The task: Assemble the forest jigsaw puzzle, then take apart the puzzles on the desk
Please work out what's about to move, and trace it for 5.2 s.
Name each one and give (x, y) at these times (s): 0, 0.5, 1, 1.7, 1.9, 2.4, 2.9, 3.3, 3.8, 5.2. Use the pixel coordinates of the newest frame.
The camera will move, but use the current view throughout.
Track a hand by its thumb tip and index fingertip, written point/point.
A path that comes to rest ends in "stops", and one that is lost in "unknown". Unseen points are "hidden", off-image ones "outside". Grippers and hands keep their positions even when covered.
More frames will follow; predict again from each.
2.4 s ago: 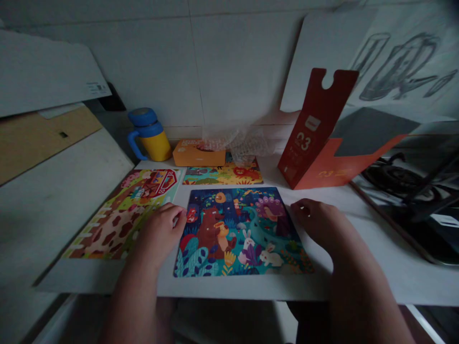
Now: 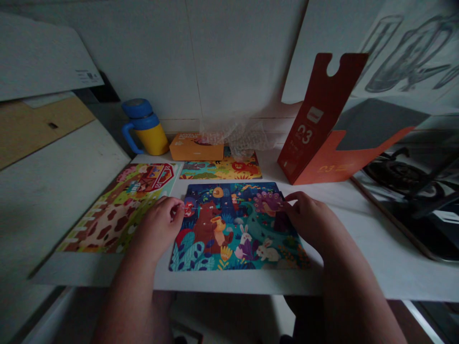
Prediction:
left hand: (182, 206)/(183, 209) (183, 206)/(184, 211) (182, 206)/(185, 209) (183, 207)/(185, 211) (182, 206)/(185, 209) (182, 207)/(185, 211) (204, 224)/(208, 203) (204, 222)/(209, 205) (201, 218)/(206, 206) (203, 197)/(195, 185)
right hand: (286, 204)/(285, 202) (282, 205)/(284, 204) (282, 205)/(285, 205) (281, 205)/(284, 205) (281, 205)/(283, 206) (282, 205)/(286, 206) (280, 205)/(286, 205) (280, 204)/(286, 206) (278, 203)/(286, 206) (266, 194)/(270, 180)

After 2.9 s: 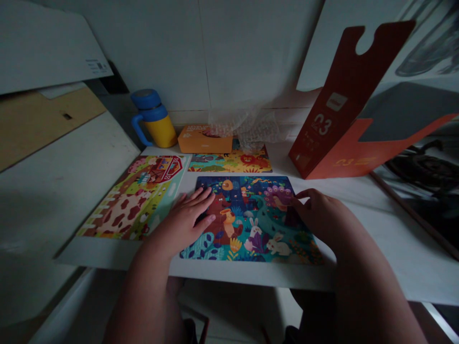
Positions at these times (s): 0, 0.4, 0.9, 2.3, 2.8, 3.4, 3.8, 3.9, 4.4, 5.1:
bunch of forest puzzle pieces: hidden hidden hidden (278, 183) (279, 180) (277, 179) (281, 178) (282, 178) (253, 188) (253, 181)
left hand: (213, 216)/(217, 195) (213, 213)/(218, 197) (209, 210)/(215, 198) (212, 190)/(203, 177) (212, 187)/(205, 177) (212, 185)/(206, 177) (210, 183)/(205, 178) (211, 183)/(205, 178) (240, 177)/(237, 185) (247, 189)/(247, 188)
right hand: (291, 199)/(297, 200) (291, 198)/(297, 200) (289, 197)/(297, 201) (276, 188)/(280, 173) (281, 182)/(281, 180) (280, 181)/(282, 180) (285, 176)/(287, 176) (288, 176)/(288, 175) (261, 180)/(261, 179) (254, 173)/(257, 177)

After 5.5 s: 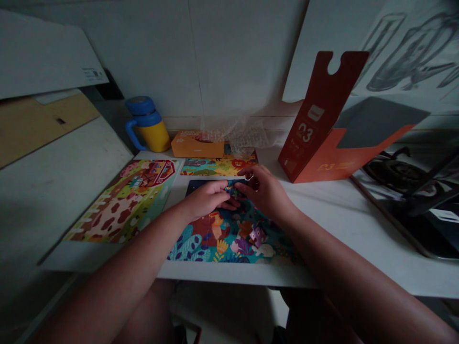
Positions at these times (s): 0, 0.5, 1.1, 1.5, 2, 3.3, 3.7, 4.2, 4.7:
bunch of forest puzzle pieces: (239, 186) (255, 171) (238, 189) (236, 194) (240, 184) (236, 192) stops
left hand: (237, 197)/(241, 193) (254, 234)/(244, 217) (236, 189)/(234, 186) (234, 184)/(238, 186) (242, 202)/(241, 194) (232, 196)/(239, 189) (227, 192)/(241, 183) (228, 196)/(247, 179) (225, 191)/(235, 179)
right hand: (237, 185)/(238, 178) (252, 168)/(255, 170) (250, 176)/(249, 176) (236, 188)/(236, 186) (245, 174)/(250, 175) (239, 202)/(240, 192) (244, 199)/(244, 196) (242, 198)/(241, 193) (239, 196)/(243, 196)

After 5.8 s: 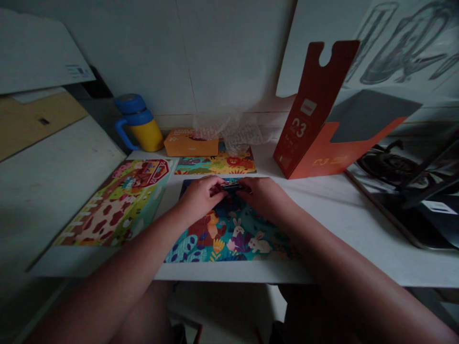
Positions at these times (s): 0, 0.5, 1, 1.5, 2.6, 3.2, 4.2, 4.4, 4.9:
bunch of forest puzzle pieces: (230, 187) (232, 187) (221, 181) (222, 183) (223, 184) (225, 184) (220, 181) stops
left hand: (226, 194)/(229, 187) (226, 193)/(229, 187) (222, 183)/(219, 180) (226, 188)/(225, 183) (225, 189)/(225, 184) (227, 191)/(224, 184) (223, 183)/(219, 179) stops
right hand: (239, 193)/(238, 192) (237, 189)/(234, 179) (255, 206)/(256, 189) (257, 202)/(258, 192) (258, 206)/(256, 198) (238, 189)/(241, 185) (236, 194)/(246, 180) (239, 192)/(246, 180) (243, 198)/(242, 186)

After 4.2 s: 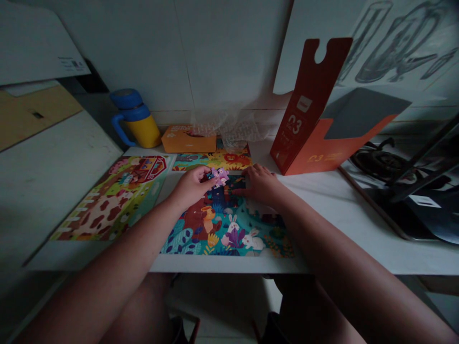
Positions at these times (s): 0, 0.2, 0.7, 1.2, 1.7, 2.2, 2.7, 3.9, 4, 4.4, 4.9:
dark teal puzzle pieces: (239, 183) (241, 181) (243, 185) (242, 189) (242, 188) (243, 182) (245, 191) (245, 195) (245, 195) (243, 198) (247, 194)
right hand: (234, 190)/(244, 176) (236, 188)/(244, 176) (240, 193)/(240, 182) (239, 201)/(242, 186) (239, 201)/(242, 184) (240, 190)/(239, 181) (244, 198)/(240, 193) (241, 215)/(239, 196) (241, 216)/(239, 196) (240, 215)/(237, 200) (240, 205)/(240, 197)

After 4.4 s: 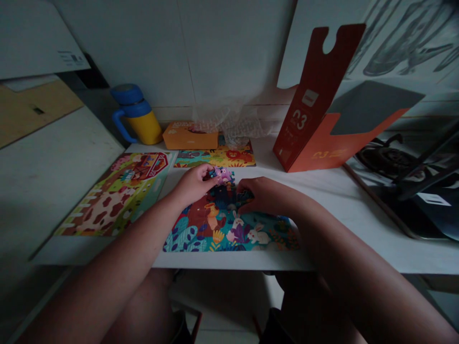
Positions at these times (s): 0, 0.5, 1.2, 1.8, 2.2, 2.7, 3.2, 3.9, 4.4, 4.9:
forest jigsaw puzzle: (226, 215) (226, 215) (226, 215) (226, 215) (212, 216) (214, 208) (222, 209) stops
bunch of forest puzzle pieces: (220, 175) (220, 176) (225, 179) (217, 174) (196, 154) (198, 157) (222, 178) stops
dark teal puzzle pieces: (245, 195) (249, 191) (237, 182) hidden hidden hidden hidden hidden hidden hidden
left hand: (221, 178)/(217, 174) (221, 178)/(218, 174) (227, 188)/(226, 181) (222, 178)/(218, 170) (203, 157)/(195, 151) (209, 162)/(201, 157) (227, 183)/(222, 177) (225, 184)/(220, 177) stops
right hand: (241, 212)/(239, 197) (242, 202)/(242, 195) (237, 191)/(239, 182) (234, 208)/(236, 193) (232, 260)/(215, 228) (235, 235)/(224, 199) (275, 237)/(264, 203) (271, 221)/(267, 212) (265, 205)/(268, 207) (266, 207)/(273, 211)

